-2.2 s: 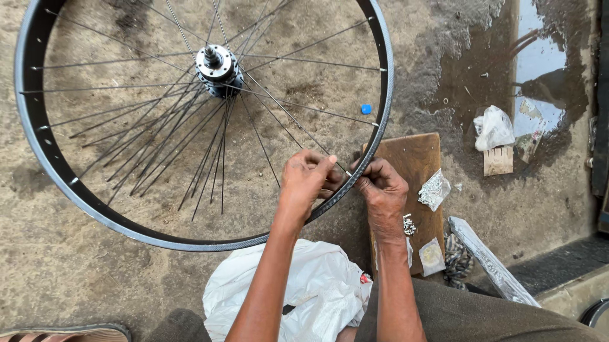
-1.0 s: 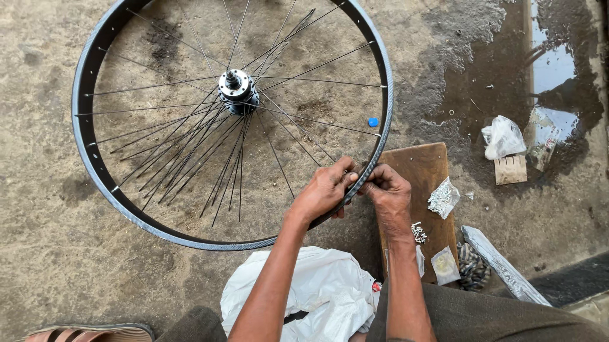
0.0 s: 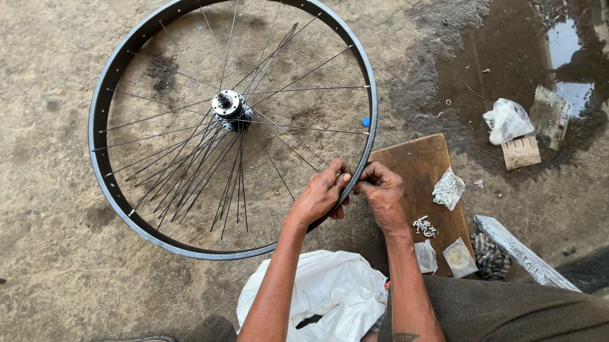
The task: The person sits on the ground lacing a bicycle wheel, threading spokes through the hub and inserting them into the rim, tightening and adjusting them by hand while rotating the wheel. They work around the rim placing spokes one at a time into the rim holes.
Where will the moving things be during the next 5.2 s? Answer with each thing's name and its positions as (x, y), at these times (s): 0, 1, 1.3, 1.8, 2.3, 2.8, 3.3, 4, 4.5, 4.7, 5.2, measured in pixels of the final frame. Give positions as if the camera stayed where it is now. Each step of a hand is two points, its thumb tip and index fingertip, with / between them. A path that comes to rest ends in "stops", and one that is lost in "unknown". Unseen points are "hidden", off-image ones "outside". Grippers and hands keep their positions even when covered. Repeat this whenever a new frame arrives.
left hand: (350, 174)/(349, 177) (349, 172)/(347, 178) (336, 163)/(331, 167) (339, 171)/(339, 176) (353, 176)/(351, 182) (351, 175)/(352, 173) (240, 95)/(237, 98) (242, 93)/(224, 90) (344, 175)/(345, 173) (346, 175)/(348, 176) (355, 170)/(354, 174)
right hand: (353, 181)/(358, 180) (355, 180)/(358, 176) (356, 178)/(358, 175) (359, 184)/(363, 182) (358, 182)/(360, 180) (356, 182)/(359, 179) (363, 189)/(367, 188) (358, 185)/(363, 185) (357, 182)/(360, 181) (356, 182)/(360, 180) (359, 178)/(363, 175)

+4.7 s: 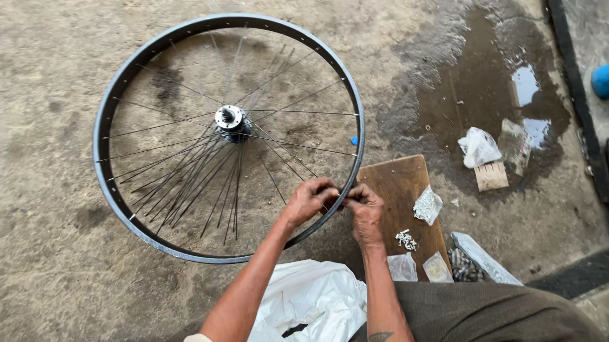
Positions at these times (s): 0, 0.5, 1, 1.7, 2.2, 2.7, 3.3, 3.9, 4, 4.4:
black bicycle wheel with hub and spokes: (231, 127) (236, 125) (237, 125) (234, 122) (228, 123) (235, 123) (245, 128) (247, 138) stops
left hand: (334, 190)/(336, 191) (343, 185)/(342, 189) (343, 185)/(341, 188) (338, 183)/(336, 183) (326, 178)/(323, 171) (331, 182)/(330, 177) (324, 206)/(326, 197) (68, 46)/(57, 39) (105, 76)/(92, 65) (119, 106)/(107, 82)
right hand: (343, 197)/(347, 196) (346, 194)/(350, 191) (347, 192)/(349, 189) (343, 194)/(343, 191) (363, 196)/(361, 198) (388, 191)/(395, 188) (277, 139)/(279, 134) (217, 45)/(212, 44) (207, 34)/(203, 32) (201, 34)/(195, 22)

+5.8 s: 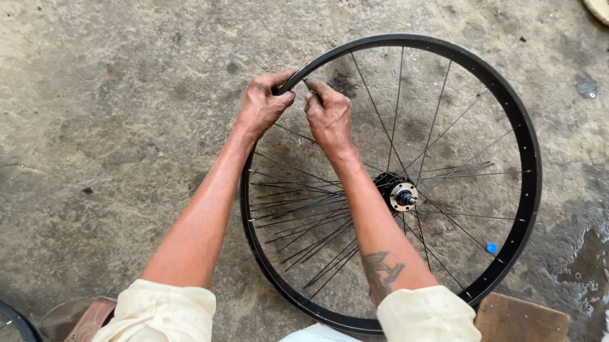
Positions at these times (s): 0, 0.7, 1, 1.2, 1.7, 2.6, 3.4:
black bicycle wheel with hub and spokes: (393, 188) (387, 188) (390, 188) (390, 190) (378, 192) stops
left hand: (292, 94)/(296, 68) (328, 58)/(347, 38) (332, 63)/(341, 42) (331, 61)/(333, 44) (329, 57)/(328, 41) (333, 62)/(322, 57) (335, 61)/(311, 60)
right hand: (307, 93)/(306, 78) (350, 62)/(347, 53) (350, 68)/(344, 60) (344, 72)/(338, 64) (479, 93)/(481, 86) (437, 74)/(431, 69) (424, 76)/(422, 63)

